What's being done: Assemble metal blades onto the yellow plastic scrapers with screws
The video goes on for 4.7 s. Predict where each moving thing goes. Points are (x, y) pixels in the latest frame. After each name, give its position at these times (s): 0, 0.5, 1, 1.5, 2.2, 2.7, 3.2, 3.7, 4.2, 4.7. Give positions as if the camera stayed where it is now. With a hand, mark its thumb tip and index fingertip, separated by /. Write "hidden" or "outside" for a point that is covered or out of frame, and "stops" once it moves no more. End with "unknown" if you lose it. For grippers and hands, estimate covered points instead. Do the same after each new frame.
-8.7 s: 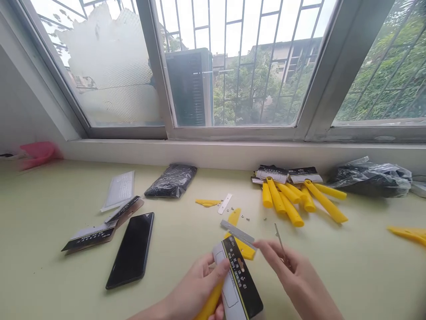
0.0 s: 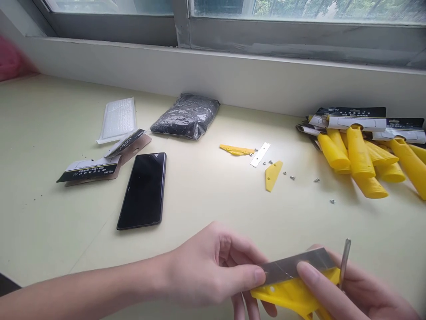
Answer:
yellow scraper handle: (308, 304) (347, 286) (373, 274) (377, 298) (341, 315) outside (328, 304) (337, 307) (319, 303) (323, 303)
gray metal blade: (294, 267) (323, 245) (343, 230) (337, 243) (343, 262) (308, 268) (312, 265) (315, 261) (318, 258) (329, 251)
yellow clamp plate: (273, 175) (273, 175) (276, 168) (308, 215) (299, 261) (283, 252) (306, 256) (309, 260) (291, 251) (294, 248)
small screwdriver: hidden hidden (410, 230) (400, 240) (394, 265) (377, 266) (357, 248) (364, 250) (351, 248) (355, 245)
left hand: (282, 274)/(300, 295) (285, 185)/(268, 188) (286, 171)/(275, 166) (319, 223)/(303, 217) (287, 259)/(268, 281) (264, 246)/(257, 253) (277, 239)/(270, 258) (281, 255)/(273, 267) (293, 262)/(293, 239) (297, 255)/(290, 237)

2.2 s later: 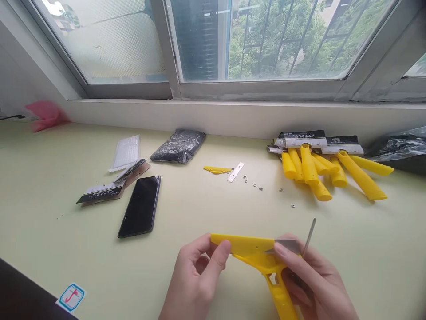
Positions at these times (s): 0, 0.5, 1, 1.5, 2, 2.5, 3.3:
yellow scraper handle: (276, 286) (272, 295) (270, 280) (273, 279) (264, 281) (263, 277) (263, 264)
gray metal blade: (280, 246) (252, 251) (257, 249) (261, 248) (266, 247) (269, 238) (252, 222)
yellow clamp plate: (245, 245) (236, 242) (254, 244) (255, 246) (246, 243) (247, 239) (245, 236)
small screwdriver: (308, 242) (292, 242) (290, 235) (291, 234) (286, 236) (285, 231) hidden
left hand: (233, 242)/(227, 266) (220, 235)/(220, 245) (231, 231)/(228, 247) (235, 244)/(232, 255) (244, 249)/(251, 235) (246, 242)/(246, 232) (239, 239)/(247, 231)
right hand: (275, 244)/(273, 252) (266, 249)/(263, 266) (265, 241)/(265, 255) (270, 234)/(273, 258) (267, 234)/(263, 253) (259, 238)/(251, 243) unknown

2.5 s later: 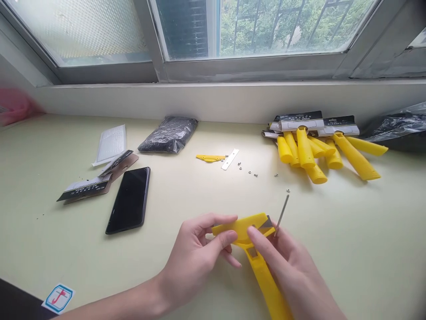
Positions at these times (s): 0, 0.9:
yellow scraper handle: (258, 265) (258, 252)
gray metal blade: (264, 226) (246, 211)

